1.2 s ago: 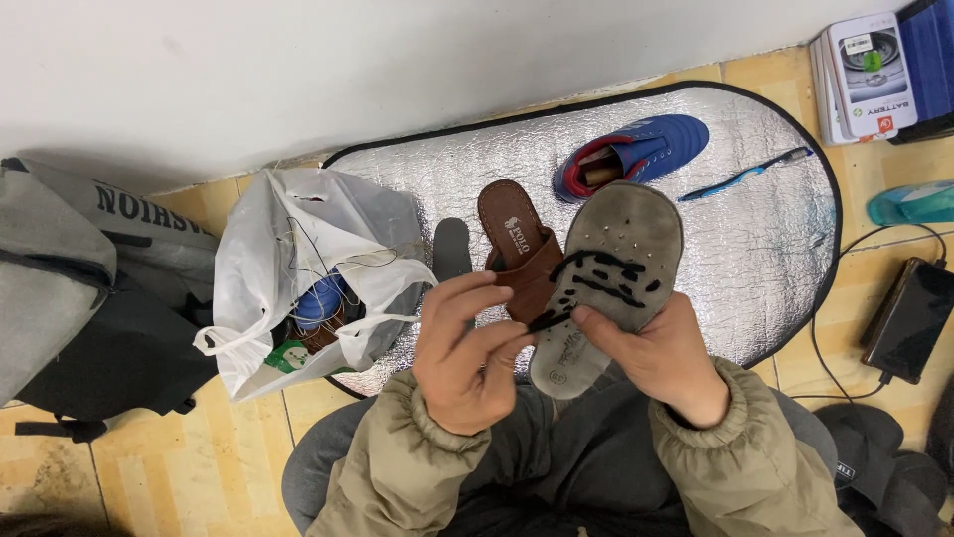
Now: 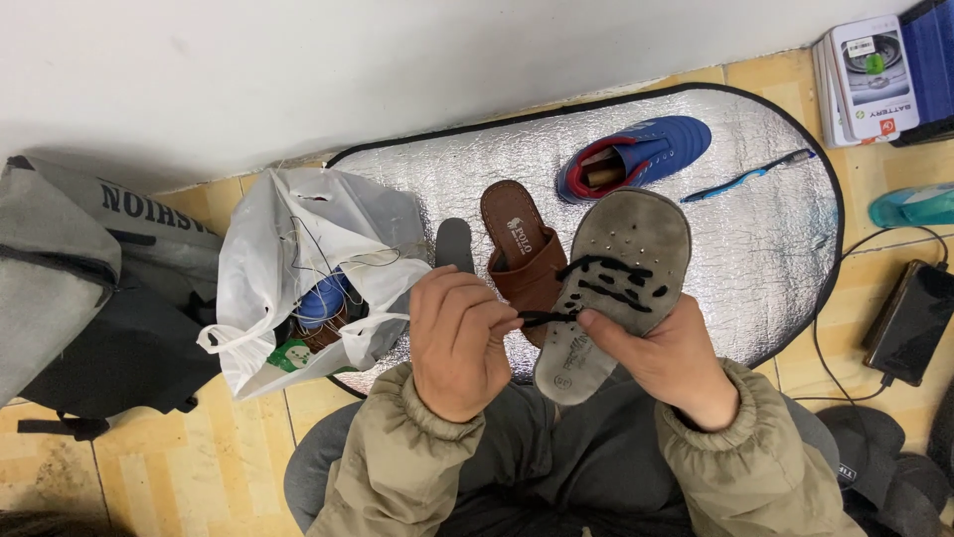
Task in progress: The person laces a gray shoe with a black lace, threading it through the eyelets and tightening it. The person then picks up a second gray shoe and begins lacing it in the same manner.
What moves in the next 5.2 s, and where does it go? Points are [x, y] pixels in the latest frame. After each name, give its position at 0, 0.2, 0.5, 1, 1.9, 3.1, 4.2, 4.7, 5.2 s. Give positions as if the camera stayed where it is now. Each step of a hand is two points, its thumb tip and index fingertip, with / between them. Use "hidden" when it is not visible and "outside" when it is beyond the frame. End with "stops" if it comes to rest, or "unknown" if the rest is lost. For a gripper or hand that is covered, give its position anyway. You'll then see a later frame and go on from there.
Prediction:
gray shoe insole with holes: [614, 294] [609, 301] [610, 294] [616, 288] [615, 293] [641, 271] [592, 295] [638, 252] [602, 296]
black shoelace: [587, 292] [589, 297] [584, 291] [589, 288] [588, 291] [570, 288] [575, 296] [569, 271] [579, 284]
left hand: [528, 296]/[516, 309] [563, 318]/[563, 316] [521, 309]/[518, 312] [530, 299]/[533, 315] [570, 327]/[558, 297] [398, 274]/[396, 288] [570, 322]/[552, 338] [294, 290]/[305, 301] [548, 329]/[530, 286]
right hand: [591, 321]/[590, 295] [583, 330]/[583, 299] [587, 321]/[587, 292] [588, 317]/[595, 287] [583, 323]/[588, 293] [598, 289]/[615, 256] [574, 306]/[580, 301] [615, 265]/[615, 261] [590, 318]/[575, 288]

